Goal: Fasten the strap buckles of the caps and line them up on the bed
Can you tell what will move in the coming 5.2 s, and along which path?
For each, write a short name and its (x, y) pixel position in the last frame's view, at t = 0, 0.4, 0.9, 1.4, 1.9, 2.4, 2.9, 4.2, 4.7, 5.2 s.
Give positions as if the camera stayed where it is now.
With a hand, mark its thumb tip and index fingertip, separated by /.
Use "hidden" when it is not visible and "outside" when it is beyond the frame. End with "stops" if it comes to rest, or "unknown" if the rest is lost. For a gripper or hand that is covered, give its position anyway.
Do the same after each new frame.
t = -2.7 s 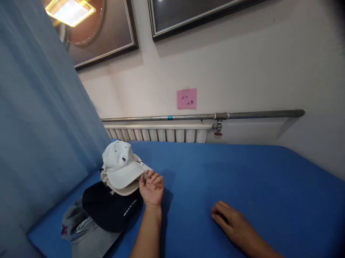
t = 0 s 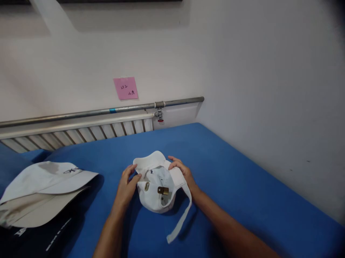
white baseball cap with small dark logo and brass buckle: (156, 183) (154, 181) (148, 181) (148, 182) (141, 182) (141, 185) (140, 190) (139, 193) (143, 192) (143, 194)
left hand: (139, 171)/(137, 164) (146, 187)/(145, 188) (135, 180)/(136, 178) (134, 181)/(134, 181) (131, 180)/(132, 180) (133, 183)/(134, 182) (138, 189)/(138, 188) (141, 190)/(139, 189) (142, 190)/(142, 190) (146, 192)/(145, 192)
right hand: (170, 173)/(170, 172) (171, 172)/(171, 170) (166, 176)/(164, 176) (170, 171)/(167, 168) (159, 203)/(148, 203) (163, 178)/(164, 177) (160, 179)/(162, 180) (160, 176)/(159, 172) (158, 181)/(157, 179) (154, 185)/(155, 186)

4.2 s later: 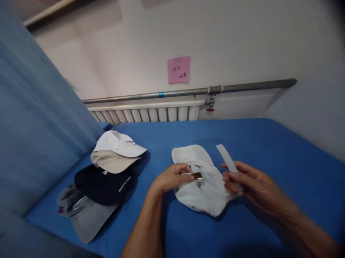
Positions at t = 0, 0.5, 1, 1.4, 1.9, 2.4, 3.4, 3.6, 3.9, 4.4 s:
left hand: (196, 178)/(191, 176) (199, 179)/(196, 178) (203, 181)/(199, 181) (201, 179)/(198, 179) (200, 177)/(199, 175) (200, 175)/(198, 173) (200, 176)/(197, 175) (200, 177)/(197, 176) (200, 178)/(197, 177) (203, 181)/(201, 181)
right hand: (225, 171)/(219, 166) (222, 175)/(217, 173) (214, 178)/(213, 179) (215, 175)/(216, 178) (217, 180)/(213, 180) (218, 180)/(211, 180) (214, 184)/(215, 187) (213, 185)/(215, 189) (211, 188)/(211, 190) (212, 191)/(212, 193)

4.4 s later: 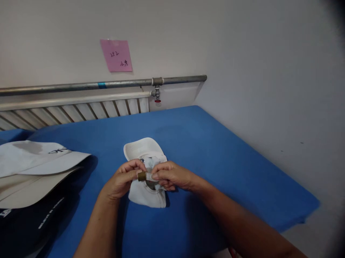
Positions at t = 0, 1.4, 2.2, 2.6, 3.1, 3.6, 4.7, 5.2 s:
left hand: (144, 171)/(144, 171) (143, 182)/(145, 170) (143, 175)/(144, 174) (143, 172)/(145, 171) (145, 171)/(143, 169) (140, 176)/(138, 172) (146, 171)/(145, 170) (145, 171)/(143, 170)

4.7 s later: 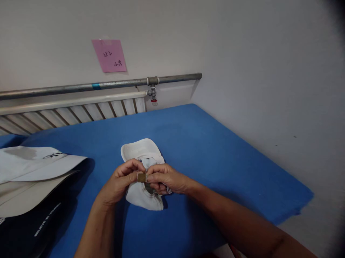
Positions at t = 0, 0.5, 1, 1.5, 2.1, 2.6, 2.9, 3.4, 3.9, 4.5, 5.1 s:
left hand: (142, 172)/(142, 171) (142, 172)/(139, 171) (144, 171)/(140, 173) (146, 180)/(142, 171) (140, 175)/(136, 166) (142, 175)/(139, 167) (142, 176)/(141, 168) (145, 176)/(146, 169) (144, 178)/(146, 169) (143, 177)/(145, 171) (144, 176)/(142, 177)

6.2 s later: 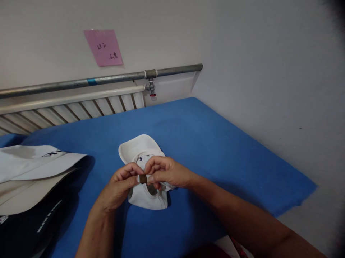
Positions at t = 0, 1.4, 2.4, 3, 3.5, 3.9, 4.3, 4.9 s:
white baseball cap with small dark logo and brass buckle: (144, 172) (144, 173) (143, 173) (140, 180) stops
left hand: (143, 176)/(142, 174) (141, 177)/(141, 173) (145, 180)/(143, 176) (130, 177)/(133, 167) (137, 181)/(131, 191) (134, 182)/(128, 192) (130, 180)/(125, 191) (132, 180)/(125, 191)
right hand: (149, 181)/(147, 173) (151, 180)/(149, 170) (149, 181)/(146, 174) (152, 173)/(149, 171) (150, 180)/(142, 180) (140, 193)/(134, 183) (142, 188)/(138, 179) (144, 186)/(144, 186)

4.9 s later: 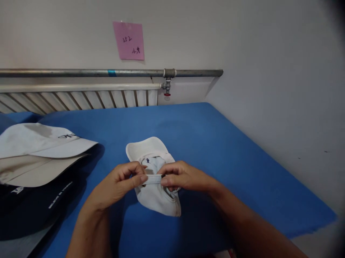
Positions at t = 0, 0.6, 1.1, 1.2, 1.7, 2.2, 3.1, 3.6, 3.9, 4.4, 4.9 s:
left hand: (147, 175)/(139, 184) (146, 184)/(136, 191) (148, 175)/(140, 183) (149, 174)/(141, 183) (147, 184)/(147, 183) (154, 183)/(159, 175) (155, 175)/(154, 163) (159, 176)/(155, 164) (158, 174)/(153, 163) (156, 173)/(152, 163) (146, 172)/(144, 164)
right hand: (159, 182)/(157, 183) (156, 186)/(161, 188) (155, 180)/(153, 171) (152, 182)/(151, 174) (154, 173)/(160, 172) (162, 173)/(164, 170) (162, 173)/(164, 174) (165, 175)/(164, 183) (159, 176)/(160, 181) (159, 176)/(157, 167) (174, 173)/(166, 163)

